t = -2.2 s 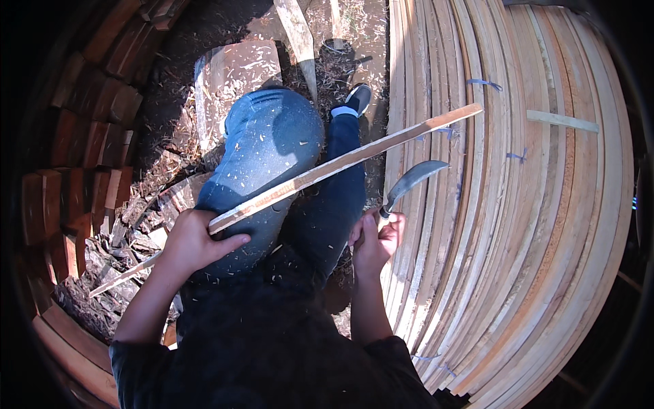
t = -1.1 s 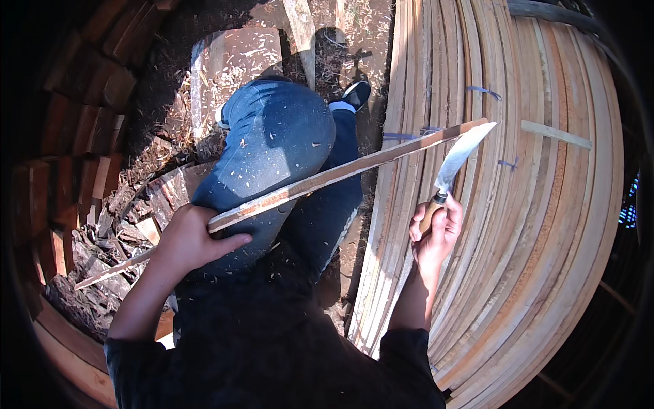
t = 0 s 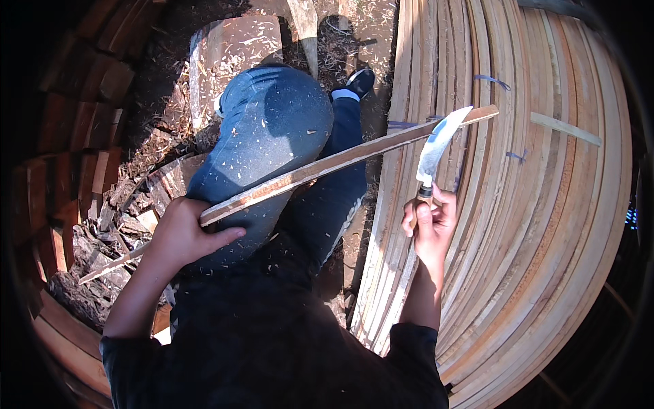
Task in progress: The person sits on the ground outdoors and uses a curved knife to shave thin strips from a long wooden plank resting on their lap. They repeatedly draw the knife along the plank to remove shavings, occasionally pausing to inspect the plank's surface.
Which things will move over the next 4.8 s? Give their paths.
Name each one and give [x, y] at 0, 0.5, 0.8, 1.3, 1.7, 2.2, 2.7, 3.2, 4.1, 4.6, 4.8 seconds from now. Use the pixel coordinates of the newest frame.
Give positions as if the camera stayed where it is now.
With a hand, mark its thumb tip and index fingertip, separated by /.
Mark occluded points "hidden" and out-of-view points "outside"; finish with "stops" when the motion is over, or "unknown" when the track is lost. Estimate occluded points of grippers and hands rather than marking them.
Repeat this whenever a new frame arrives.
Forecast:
curved knife with wooden handle: [429, 161] [436, 155] [438, 149] [356, 178] [487, 162] [480, 149] [452, 161] [417, 155] [493, 149] [496, 145] [374, 159]
right hand: [429, 208]/[435, 187] [445, 195]/[447, 179] [448, 192]/[451, 175] [406, 201]/[407, 181] [439, 198]/[447, 178] [433, 188]/[443, 168] [447, 206]/[456, 187] [427, 197]/[434, 179] [465, 187]/[472, 170] [465, 188]/[468, 169] [418, 199]/[419, 175]

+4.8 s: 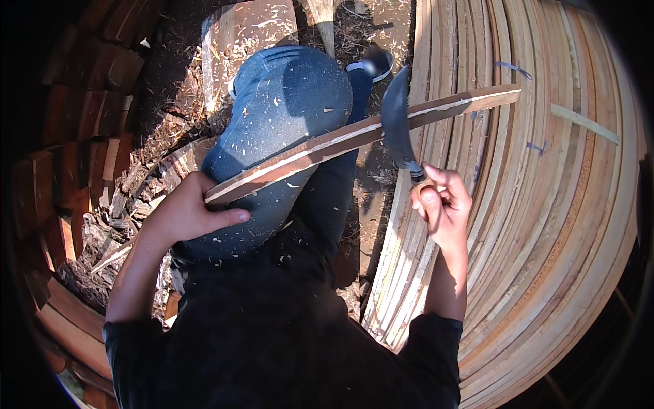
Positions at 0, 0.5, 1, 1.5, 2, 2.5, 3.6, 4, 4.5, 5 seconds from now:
curved knife with wooden handle: [400, 141] [439, 136] [447, 132] [430, 135] [359, 157] [404, 142] [350, 163] [503, 154] [410, 149] [417, 165]
right hand: [444, 185]/[446, 160] [446, 188]/[456, 167] [461, 182]/[468, 167] [439, 187]/[444, 166] [413, 194]/[422, 165] [422, 196]/[433, 172] [383, 209]/[387, 182] [415, 197]/[431, 172] [396, 208]/[421, 180] [391, 207]/[402, 182]

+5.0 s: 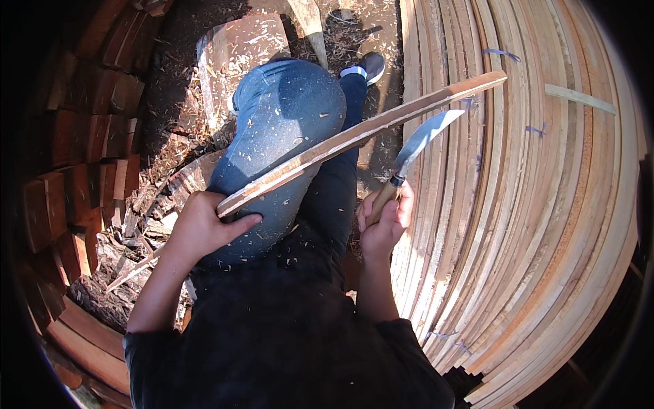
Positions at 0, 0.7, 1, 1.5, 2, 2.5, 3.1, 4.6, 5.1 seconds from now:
long thin wooden plank: [288, 170] [260, 195] [271, 176] [274, 173] [272, 178] [277, 178] [272, 174] [280, 182] [280, 183]
curved knife with wooden handle: [409, 155] [327, 183] [371, 153] [354, 159] [432, 138] [438, 131] [396, 138] [356, 153] [445, 128]
left hand: [255, 222]/[234, 216] [230, 243]/[214, 237] [233, 233]/[216, 229] [235, 229]/[216, 228] stops
right hand: [387, 199]/[397, 175] [337, 214]/[354, 198] [361, 197]/[377, 182] [352, 201]/[367, 192] [415, 178]/[422, 183] [437, 167]/[438, 182] [391, 173]/[410, 184] [353, 198]/[364, 190] [429, 175]/[425, 184]

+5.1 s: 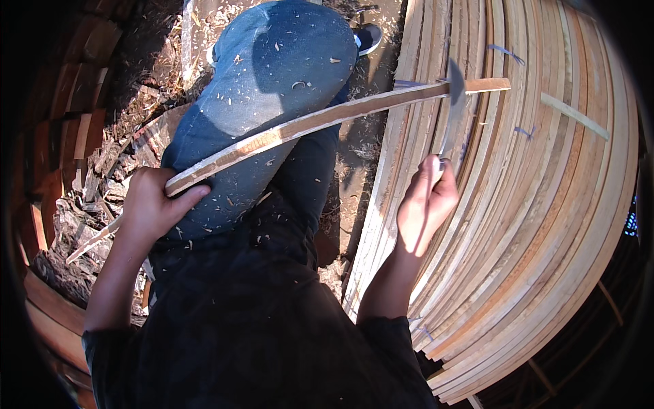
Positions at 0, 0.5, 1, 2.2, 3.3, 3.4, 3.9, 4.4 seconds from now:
long thin wooden plank: [257, 142] [274, 143] [271, 135] [261, 139] [264, 136] [266, 133] [272, 142] [263, 126]
curved knife with wooden handle: [455, 110] [401, 135] [380, 129] [383, 140] [407, 116] [417, 116] [496, 174] [438, 100]
right hand: [430, 156]/[422, 165] [375, 182]/[369, 188] [372, 169]/[383, 172] [377, 175]/[374, 189] [397, 155]/[398, 168] [410, 148]/[415, 162] [484, 189]/[465, 207] [436, 122]/[447, 140]

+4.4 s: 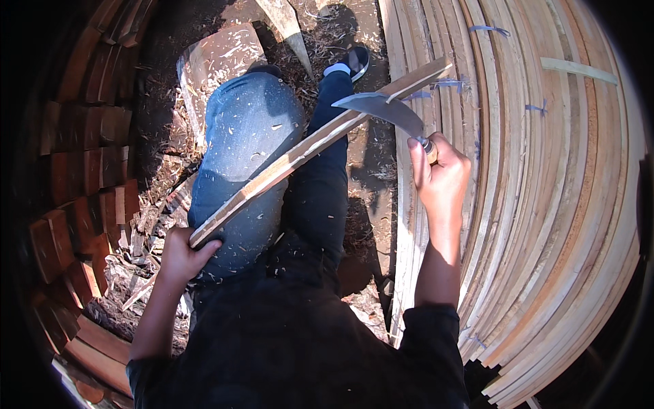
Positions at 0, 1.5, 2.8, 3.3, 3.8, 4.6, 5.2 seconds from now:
long thin wooden plank: [264, 181] [246, 161] [265, 187] [267, 180] [272, 191] stops
curved knife with wooden handle: [403, 117] [375, 189] [374, 170] [378, 136] [400, 139] [513, 198] [422, 117]
left hand: [219, 244]/[201, 244] [212, 216]/[196, 228] [264, 213]/[247, 192] [275, 191]/[251, 192] [285, 193]/[259, 196] stops
right hand: [405, 139]/[425, 153] [351, 207]/[354, 215] [363, 204]/[365, 197] [386, 165]/[407, 165] [407, 164]/[429, 174] [502, 215]/[484, 226] [432, 141]/[443, 150]

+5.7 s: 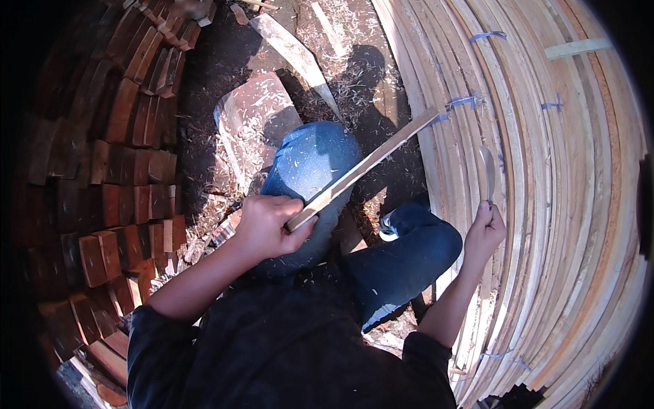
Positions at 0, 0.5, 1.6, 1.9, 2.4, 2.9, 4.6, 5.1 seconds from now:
long thin wooden plank: [298, 219] [293, 215] [295, 220] [294, 225] [297, 224] [302, 225] [309, 225] [311, 226]
curved knife with wooden handle: [489, 179] [422, 135] [383, 159] [504, 128] [452, 177] [400, 183] [400, 186] [453, 174]
left hand: [310, 219]/[291, 222] [305, 218]/[287, 218] [305, 220]/[290, 222] [306, 220]/[284, 227] [307, 220]/[290, 224] [315, 224]/[289, 223] [323, 224]/[301, 214] [324, 227]/[304, 213]
right hand: [484, 196]/[479, 213] [427, 153]/[449, 165] [391, 184]/[417, 196] [506, 154]/[503, 179] [441, 198]/[435, 219] [402, 217]/[408, 215] [411, 224]/[427, 221] [456, 203]/[472, 210]

